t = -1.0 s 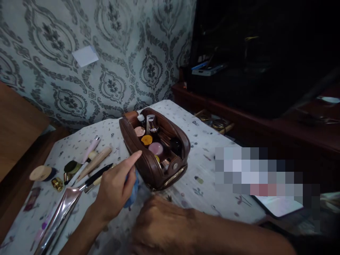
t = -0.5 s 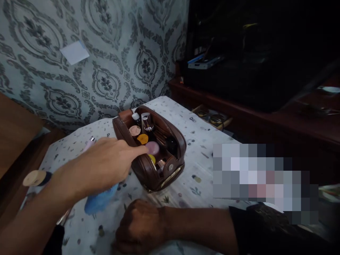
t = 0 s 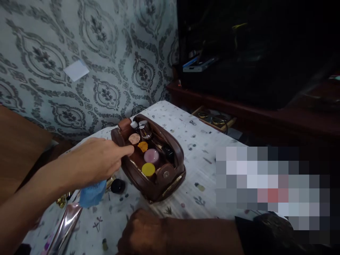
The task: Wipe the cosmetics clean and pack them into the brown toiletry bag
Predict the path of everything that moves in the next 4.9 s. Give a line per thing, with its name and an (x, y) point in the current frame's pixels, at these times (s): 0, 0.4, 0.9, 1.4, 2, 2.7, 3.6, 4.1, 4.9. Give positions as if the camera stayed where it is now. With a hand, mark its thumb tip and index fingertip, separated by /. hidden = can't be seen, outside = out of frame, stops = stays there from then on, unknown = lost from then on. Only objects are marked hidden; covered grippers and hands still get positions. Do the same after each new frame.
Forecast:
brown toiletry bag: (149, 158) (150, 157) (150, 157) (153, 157) (152, 157) (147, 160) (146, 160) (146, 159) (143, 163)
blue cloth: (93, 193) (105, 167) (117, 198) (106, 166) (101, 169) (95, 173) (117, 195) (128, 209) (101, 196)
left hand: (116, 155)/(123, 154) (114, 145)/(119, 142) (119, 167)/(131, 159) (112, 146)/(122, 142) (104, 147)/(111, 146) (99, 150)/(106, 150) (112, 175)/(125, 161) (131, 202)/(129, 185) (97, 192)/(101, 188)
right hand: outside/(132, 251) outside/(131, 248) outside/(131, 249) (154, 131)/(157, 123) (159, 130)/(159, 134) (155, 132)/(153, 135) (161, 150)/(162, 135) (163, 153)/(163, 138) (118, 200)/(110, 178)

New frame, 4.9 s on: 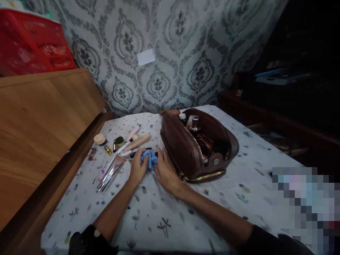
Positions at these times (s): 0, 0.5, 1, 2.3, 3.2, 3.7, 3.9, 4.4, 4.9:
blue cloth: (149, 158) (151, 161) (150, 161) (149, 161) (142, 159) (136, 154) (136, 155) (145, 162) (129, 157)
black tube with silver cap: (136, 154) (136, 154) (136, 154) (136, 154) (136, 154) (141, 147) (139, 152) (150, 153) (143, 164)
left hand: (148, 154)/(149, 153) (154, 159)/(154, 155) (150, 157)/(149, 156) (145, 155)/(146, 155) (146, 158)/(143, 156) (142, 150)/(136, 150) (139, 148)/(135, 149) (149, 156)/(146, 155) (134, 146)/(133, 152)
right hand: (158, 168)/(156, 149) (155, 167)/(153, 149) (153, 167)/(150, 152) (154, 168)/(150, 152) (155, 169)/(151, 153) (154, 168)/(150, 158) (149, 173)/(146, 170) (150, 170)/(150, 161) (147, 177)/(143, 163)

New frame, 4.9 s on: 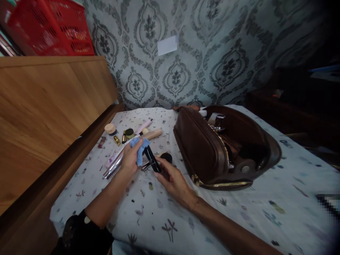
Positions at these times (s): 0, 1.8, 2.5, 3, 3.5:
blue cloth: (139, 149) hidden (147, 155) (147, 155) (149, 157)
black tube with silver cap: (151, 159) (150, 152) (145, 151) (146, 150) (144, 153)
right hand: (155, 173)/(153, 158) (157, 164)/(156, 172) (163, 162)/(160, 170) (165, 158)/(161, 170) (162, 155)/(161, 172)

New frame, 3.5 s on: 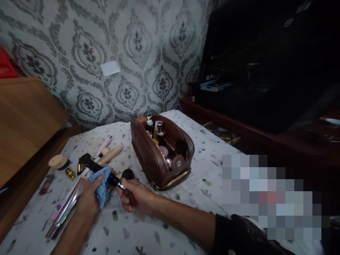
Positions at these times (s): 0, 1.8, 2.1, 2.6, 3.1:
blue cloth: (101, 184) (116, 186) stops
black tube with silver cap: (106, 176) (111, 166) (111, 164) (108, 165) (104, 173)
left hand: (106, 175)/(108, 169) (123, 181)/(123, 184) (122, 181)/(124, 181) (119, 180)/(123, 179) (120, 184)/(126, 174)
right hand: (118, 174)/(120, 193) (130, 165)/(124, 184) (130, 166)/(123, 182) (124, 168)/(126, 180) (119, 173)/(125, 181)

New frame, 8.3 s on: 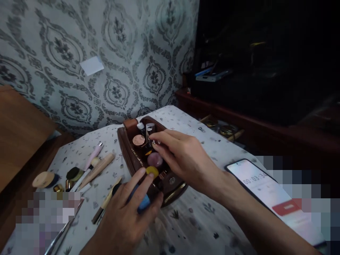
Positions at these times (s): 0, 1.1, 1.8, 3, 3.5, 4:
blue cloth: (142, 202) (140, 202) (135, 215) (133, 214) (136, 216) (116, 200)
black tube with silver cap: (149, 140) (165, 151) (176, 150) hidden hidden hidden
left hand: (148, 205)/(161, 193) (140, 203)/(159, 193) (139, 215)/(150, 199) (139, 218)/(143, 207) (140, 221)/(143, 212) (115, 209)/(125, 185)
right hand: (157, 142)/(149, 143) (186, 147)/(181, 140) (188, 161)/(192, 149) (147, 152)/(146, 154) unknown

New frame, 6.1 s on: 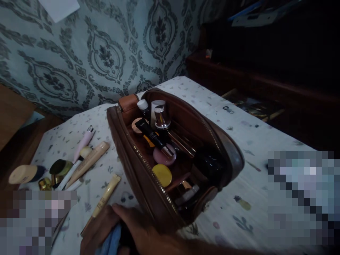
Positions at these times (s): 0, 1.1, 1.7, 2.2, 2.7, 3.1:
blue cloth: (110, 242) outside (91, 236) (24, 223) (9, 233) outside
small round black jar: hidden (122, 246) (105, 232) (109, 219) (107, 221) (88, 234)
left hand: (118, 240)/(117, 207) (93, 238)/(102, 245) (93, 212)/(96, 204) (36, 216)/(32, 224) (27, 224)/(16, 229) (44, 240)/(61, 202)
right hand: outside/(107, 206) outside/(112, 207) (106, 242)/(102, 218) (112, 226)/(105, 210) (117, 227)/(101, 215) (107, 239)/(89, 219)

